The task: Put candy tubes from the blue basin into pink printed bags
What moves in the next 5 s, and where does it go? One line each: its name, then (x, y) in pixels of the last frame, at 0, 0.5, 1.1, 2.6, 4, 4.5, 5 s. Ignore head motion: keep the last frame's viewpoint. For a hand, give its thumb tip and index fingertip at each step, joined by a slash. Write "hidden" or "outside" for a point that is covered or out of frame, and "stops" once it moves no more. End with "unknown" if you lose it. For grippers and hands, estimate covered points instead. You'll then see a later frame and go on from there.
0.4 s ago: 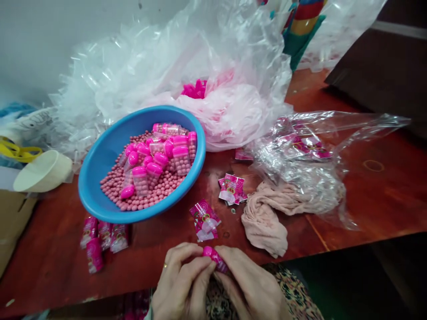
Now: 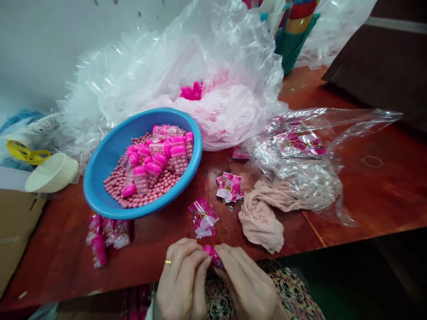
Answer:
candy tube in pink printed bag: (213, 256) (208, 250) (210, 265) (223, 265) (229, 266) (242, 269) (239, 266)
left hand: (200, 258)/(209, 257) (203, 255)/(212, 256) (210, 271)/(217, 255) (224, 268)/(230, 265) (240, 278)/(233, 264) (246, 279)/(229, 253) (242, 275)/(242, 257)
right hand: (224, 269)/(214, 249) (224, 270)/(209, 248) (220, 272)/(208, 260) (233, 250)/(229, 267) (233, 262)/(230, 270) (245, 257)/(238, 255) (246, 253)/(247, 264)

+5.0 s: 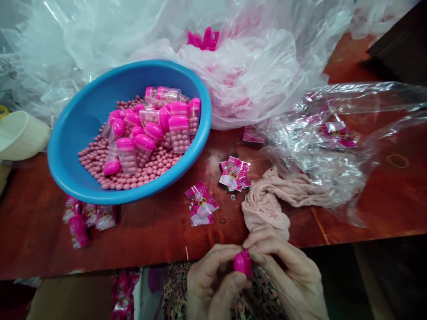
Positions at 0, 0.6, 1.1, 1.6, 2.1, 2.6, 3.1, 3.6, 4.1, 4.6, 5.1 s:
candy tube in pink printed bag: (243, 265) (248, 252) (242, 253) (238, 263) (226, 256) (219, 269) (217, 272) (221, 270) (224, 268) (228, 273) (227, 272)
left hand: (246, 275)/(248, 256) (239, 260)/(240, 246) (228, 249)/(229, 231) (227, 257)/(241, 243) (222, 245)/(231, 239) (218, 239)/(232, 255) (212, 237)/(226, 265) (218, 234)/(232, 276) (219, 243)/(233, 247) (227, 252)/(237, 252) (220, 241)/(227, 242)
right hand: (252, 250)/(253, 264) (259, 248)/(248, 234) (249, 274)/(239, 237) unknown

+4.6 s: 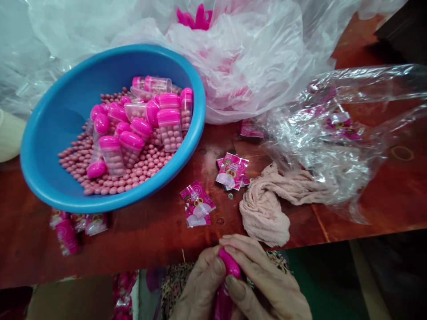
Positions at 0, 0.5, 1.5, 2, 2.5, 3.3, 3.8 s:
candy tube in pink printed bag: (225, 282) (225, 278) (230, 275) (229, 278) (227, 275) (228, 265) (228, 256)
left hand: (224, 258)/(235, 256) (217, 243)/(225, 244) (230, 262)/(224, 244) (239, 272)/(242, 246) (230, 264)/(224, 240) (225, 256)/(225, 237) (230, 263)/(235, 237)
right hand: (230, 280)/(223, 249) (234, 256)/(217, 238) (230, 251)/(223, 254) (232, 262)/(222, 255) (234, 257)/(224, 256) (239, 252)/(229, 244) (240, 258)/(229, 252)

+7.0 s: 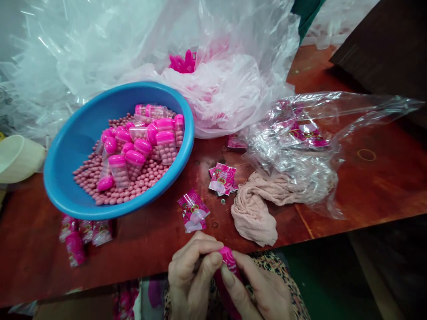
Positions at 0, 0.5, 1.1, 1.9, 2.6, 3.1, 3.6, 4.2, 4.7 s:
candy tube in pink printed bag: (229, 277) (223, 274) (222, 291) (213, 291) (212, 292) (212, 294) (210, 301) (212, 274) (219, 281)
left hand: (219, 253)/(226, 254) (208, 250)/(215, 246) (222, 260)/(228, 265) (224, 300)/(224, 259) (217, 287)/(222, 263) (216, 289)/(219, 271) (214, 293)/(217, 275) (215, 266)/(205, 256) (200, 269)/(216, 260)
right hand: (225, 274)/(216, 259) (227, 272)/(216, 245) (230, 263)/(236, 281) (233, 269)/(233, 286) (234, 270)/(234, 286) (230, 268)/(231, 286) (227, 274)/(228, 291) (212, 286)/(210, 256) (222, 272)/(211, 261)

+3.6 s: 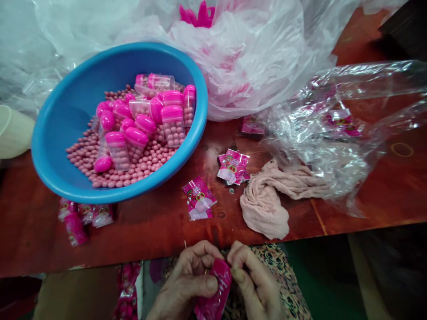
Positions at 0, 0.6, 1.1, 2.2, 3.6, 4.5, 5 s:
candy tube in pink printed bag: (215, 290) (217, 263) (227, 273) (226, 268) (233, 264) (237, 259) (220, 279)
left hand: (222, 285)/(223, 264) (223, 257)/(211, 245) (206, 259)/(226, 253) (200, 248)/(208, 261) (210, 257)/(208, 270) (227, 256)/(221, 225) (237, 272)/(223, 238)
right hand: (234, 264)/(233, 279) (217, 274)/(215, 245) (231, 264)/(218, 251) (228, 259)/(219, 244) (229, 252)/(222, 244) (238, 249)/(225, 250) (244, 253)/(241, 256)

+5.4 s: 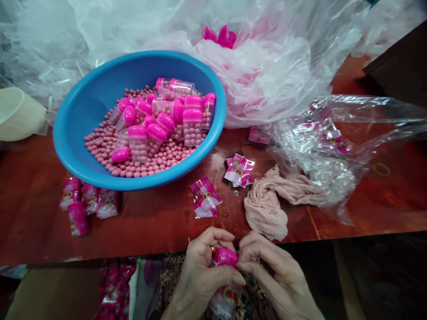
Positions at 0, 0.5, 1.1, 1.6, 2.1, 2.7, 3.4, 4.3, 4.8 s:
candy tube in pink printed bag: (224, 281) (225, 279) (222, 283) (223, 253) (221, 255) (227, 246) (225, 256) (183, 266) (81, 183)
left hand: (248, 284)/(233, 243) (246, 291)/(232, 250) (232, 273)/(229, 262) (225, 249)/(222, 244) (221, 244)/(225, 241) (210, 234)/(219, 222) (216, 237)/(235, 240) (172, 228)/(177, 241) (87, 187)/(79, 177)
right hand: (238, 257)/(242, 274) (245, 258)/(249, 277) (235, 248)/(240, 267) (229, 274)/(222, 246) unknown

